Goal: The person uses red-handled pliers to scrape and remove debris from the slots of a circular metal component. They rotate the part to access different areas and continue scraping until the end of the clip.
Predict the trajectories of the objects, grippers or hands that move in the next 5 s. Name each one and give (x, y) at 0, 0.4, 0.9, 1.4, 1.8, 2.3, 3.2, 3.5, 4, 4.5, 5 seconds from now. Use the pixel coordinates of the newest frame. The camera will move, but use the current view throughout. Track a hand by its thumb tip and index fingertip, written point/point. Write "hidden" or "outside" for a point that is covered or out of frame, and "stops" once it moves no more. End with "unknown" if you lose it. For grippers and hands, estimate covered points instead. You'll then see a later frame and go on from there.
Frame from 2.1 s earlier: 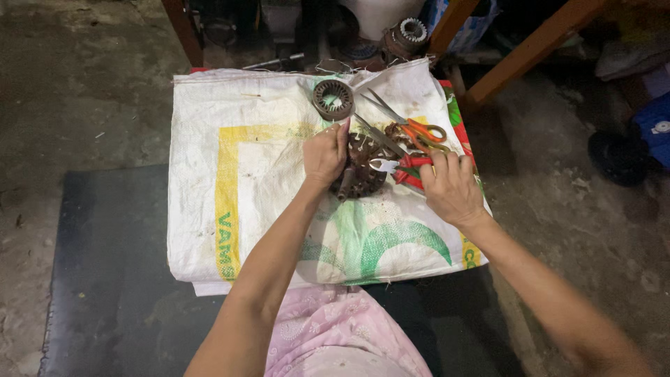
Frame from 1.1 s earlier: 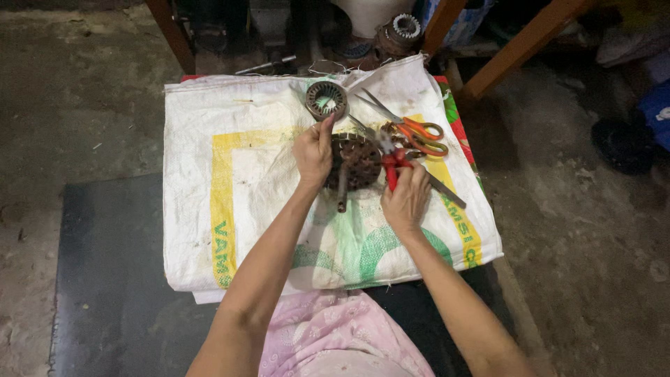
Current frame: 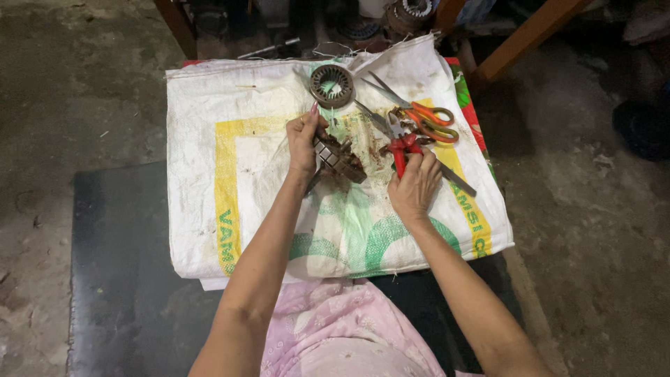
red-handled pliers: (404, 146) (385, 162) (395, 189) (388, 199) (391, 173) (386, 186) (386, 191) (386, 190) (386, 192) (396, 193) (389, 186)
rusty motor stator with shaft: (335, 157) (340, 164) (344, 168) (343, 166) (350, 165) (345, 162) (342, 164) (343, 165) (345, 167) stops
left hand: (315, 112)/(325, 127) (331, 122)/(324, 142) (334, 128)/(324, 145) (332, 127)/(323, 144) (342, 126)/(334, 142) (328, 119)/(332, 147) (331, 121)/(327, 148) (333, 123)/(329, 146) (336, 125)/(331, 150) stops
right hand: (397, 173)/(412, 158) (392, 188)/(395, 168) (417, 220)/(411, 206) (413, 227)/(412, 225) (394, 205)/(395, 201) (398, 220)/(380, 200) (407, 224)/(405, 205) (408, 222)/(408, 210) (405, 219)/(412, 219) (420, 228)/(417, 207) (417, 225)/(413, 205)

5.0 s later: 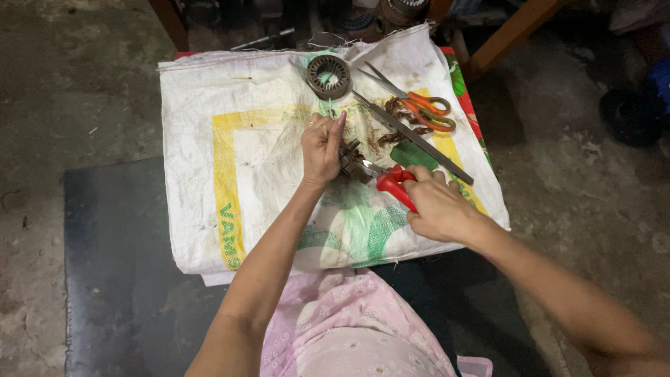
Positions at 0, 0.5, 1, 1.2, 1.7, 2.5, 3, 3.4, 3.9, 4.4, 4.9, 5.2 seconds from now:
red-handled pliers: (390, 179) (387, 180) (386, 178) (388, 177) (393, 170) (394, 152) (385, 152) (384, 155) (389, 146) (394, 146) (386, 148) (386, 148)
rusty motor stator with shaft: (349, 160) (350, 161) (350, 161) (351, 160) (349, 154) (340, 133) (342, 134) (342, 135) (346, 135) (353, 140) (349, 133) (347, 130)
left hand: (341, 118)/(336, 142) (347, 121)/(338, 143) (341, 119)/(336, 143) (340, 118)/(335, 143) (336, 110)/(330, 137) (300, 86)/(311, 121) (304, 87)/(312, 120) (307, 88)/(315, 121) (326, 92)/(327, 126) (356, 116)/(338, 127) (342, 96)/(333, 119) (339, 89)/(328, 115)
right hand: (419, 218)/(414, 197) (413, 208)/(422, 199) (415, 213)/(422, 210) (414, 210)/(419, 211) (419, 199)/(415, 195) (424, 183)/(428, 171) (412, 183)/(396, 178) (416, 174)/(399, 178) (415, 164)/(406, 168) (414, 165)/(411, 169) (421, 176)/(420, 172) (417, 176)/(415, 166)

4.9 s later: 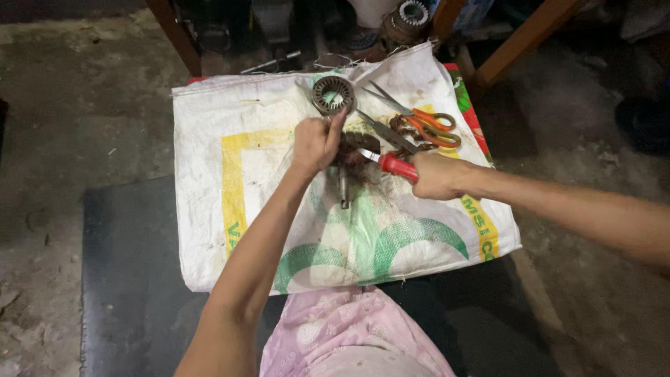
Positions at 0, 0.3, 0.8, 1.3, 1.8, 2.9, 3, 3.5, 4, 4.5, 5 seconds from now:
red-handled pliers: (388, 162) (387, 162) (386, 161) (386, 160) (385, 158) (386, 156) (385, 159) (397, 151) (394, 143) stops
left hand: (343, 114)/(335, 136) (340, 107)/(331, 132) (335, 104)/(338, 120) (338, 98)/(326, 127) (337, 97)/(322, 125) (334, 93)/(326, 118) (332, 99)/(327, 124) (336, 109)/(330, 126) (343, 107)/(332, 132) stops
right hand: (423, 189)/(423, 185) (419, 189)/(417, 179) (416, 185)/(415, 170) (413, 187)/(414, 169) (410, 184)/(414, 169) (406, 181)/(413, 158) (412, 183)/(413, 150) (433, 181)/(417, 176) (426, 163)/(431, 162) stops

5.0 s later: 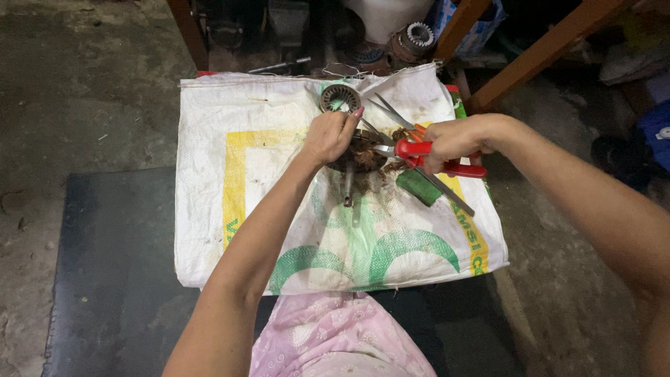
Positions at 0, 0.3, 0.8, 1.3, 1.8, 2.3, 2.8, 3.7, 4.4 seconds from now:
red-handled pliers: (405, 152) (402, 151) (404, 144) (392, 151) (392, 155) (389, 160) (408, 153) (392, 162) (405, 180)
right hand: (439, 174)/(442, 175) (435, 175)/(445, 169) (427, 157)/(433, 134) (410, 159)/(417, 139) (410, 164)/(416, 156) (406, 172)/(405, 160) (438, 178)/(425, 161) (419, 173)/(421, 167) (428, 210)/(422, 187)

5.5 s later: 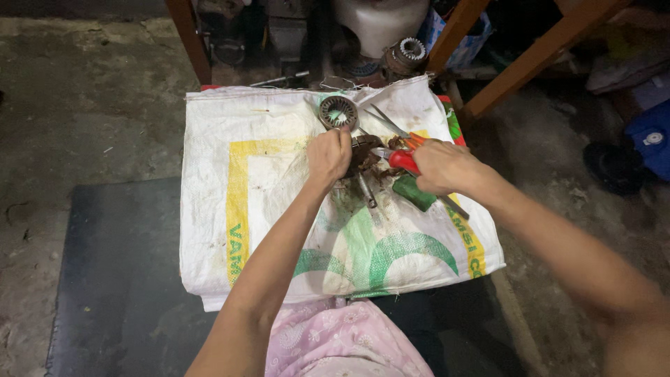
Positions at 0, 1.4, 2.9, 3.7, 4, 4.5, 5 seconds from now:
red-handled pliers: (400, 158) (405, 159) (397, 174) (397, 171) (395, 168) (375, 172) (360, 171)
left hand: (346, 128)/(343, 143) (354, 128)/(346, 144) (366, 119)/(347, 141) (359, 111)/(348, 130) (355, 108)/(347, 124) (340, 111)/(335, 133) (328, 112)/(326, 131)
right hand: (435, 178)/(439, 176) (421, 178)/(418, 178) (410, 204)/(415, 194) (414, 196)/(416, 189) (412, 192)/(418, 184) (389, 206)/(393, 202) (363, 204)/(376, 188)

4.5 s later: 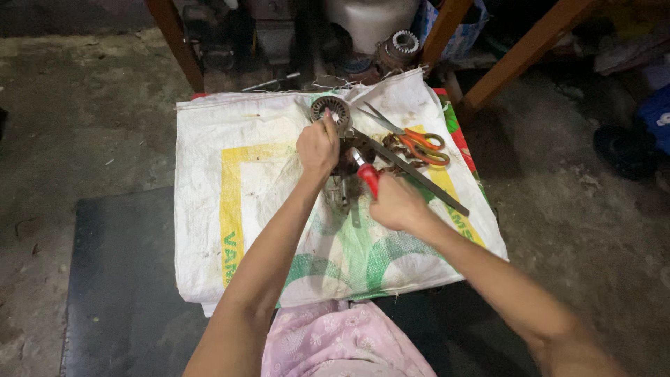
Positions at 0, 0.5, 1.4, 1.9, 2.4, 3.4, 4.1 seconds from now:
red-handled pliers: (367, 172) (351, 172) (365, 178) (375, 182) (367, 177) (366, 185) (381, 186)
left hand: (329, 112)/(326, 135) (317, 114)/(317, 133) (318, 111)/(319, 133) (320, 114)/(319, 137) (320, 115)/(320, 137) (342, 127)/(328, 146) (356, 141)/(342, 149)
right hand: (383, 206)/(387, 202) (356, 205)/(369, 189) (376, 211)/(364, 203) (392, 211)/(373, 205) (384, 204)/(364, 199) (381, 210)/(380, 204) (403, 212)/(376, 199)

